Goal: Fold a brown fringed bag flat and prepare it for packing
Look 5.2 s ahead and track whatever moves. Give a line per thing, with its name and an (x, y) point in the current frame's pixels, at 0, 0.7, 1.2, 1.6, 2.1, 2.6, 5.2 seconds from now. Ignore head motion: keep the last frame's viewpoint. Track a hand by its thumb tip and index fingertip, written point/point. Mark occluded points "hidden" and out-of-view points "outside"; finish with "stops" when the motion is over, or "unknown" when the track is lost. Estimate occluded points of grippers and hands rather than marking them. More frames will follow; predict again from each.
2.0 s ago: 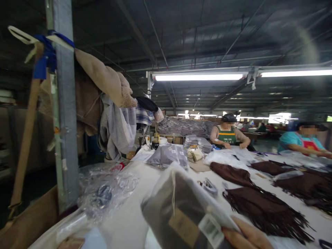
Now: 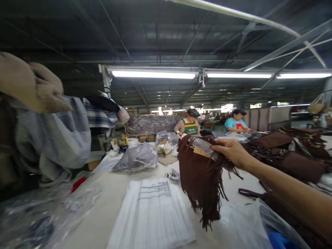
brown fringed bag: (200, 173) outside hidden hidden hidden hidden hidden
right hand: (209, 147)/(207, 149) outside outside outside outside outside outside

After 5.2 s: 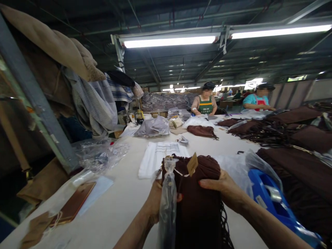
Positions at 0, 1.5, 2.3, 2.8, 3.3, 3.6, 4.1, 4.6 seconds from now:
brown fringed bag: (196, 204) (194, 199) (193, 218) (188, 210) (194, 218) (188, 218) (190, 198) (194, 219)
right hand: (200, 185)/(194, 168) (193, 191)/(191, 175) (198, 175)/(201, 167) (212, 229)/(194, 213) (220, 245)/(198, 230) (219, 245)/(199, 231) (222, 190)/(214, 190) (226, 202)/(225, 205)

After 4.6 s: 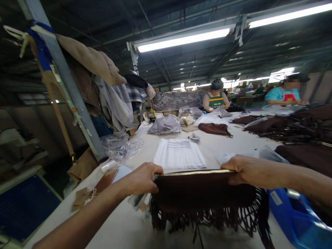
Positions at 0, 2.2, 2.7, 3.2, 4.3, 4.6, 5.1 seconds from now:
brown fringed bag: (201, 194) hidden (179, 206) (177, 204) stops

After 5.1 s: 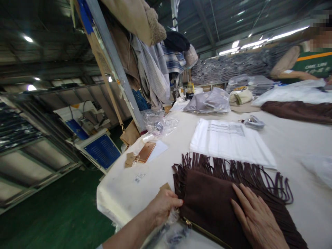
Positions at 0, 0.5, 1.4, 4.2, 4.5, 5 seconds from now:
brown fringed bag: (220, 206) (220, 206) (220, 206) (226, 196) (227, 197) (224, 203)
left hand: (186, 205)/(180, 205) (178, 193)/(177, 191) (165, 215)/(168, 220) (203, 188)/(199, 174) (237, 217)/(225, 182) (186, 171)/(186, 170)

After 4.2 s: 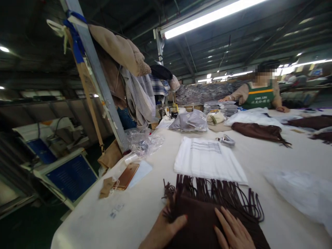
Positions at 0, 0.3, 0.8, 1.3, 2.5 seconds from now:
brown fringed bag: (207, 221) (210, 221) (207, 229) (205, 227) (213, 216)
left hand: (184, 215)/(181, 197) (219, 245)/(206, 204) (168, 195)/(169, 194) (173, 186)/(174, 189) (177, 189)/(172, 197)

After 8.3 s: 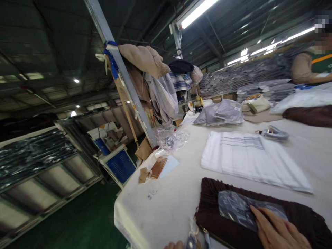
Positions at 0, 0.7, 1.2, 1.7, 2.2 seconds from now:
small clear plastic sheet: hidden hidden (249, 212) (261, 216) (254, 212)

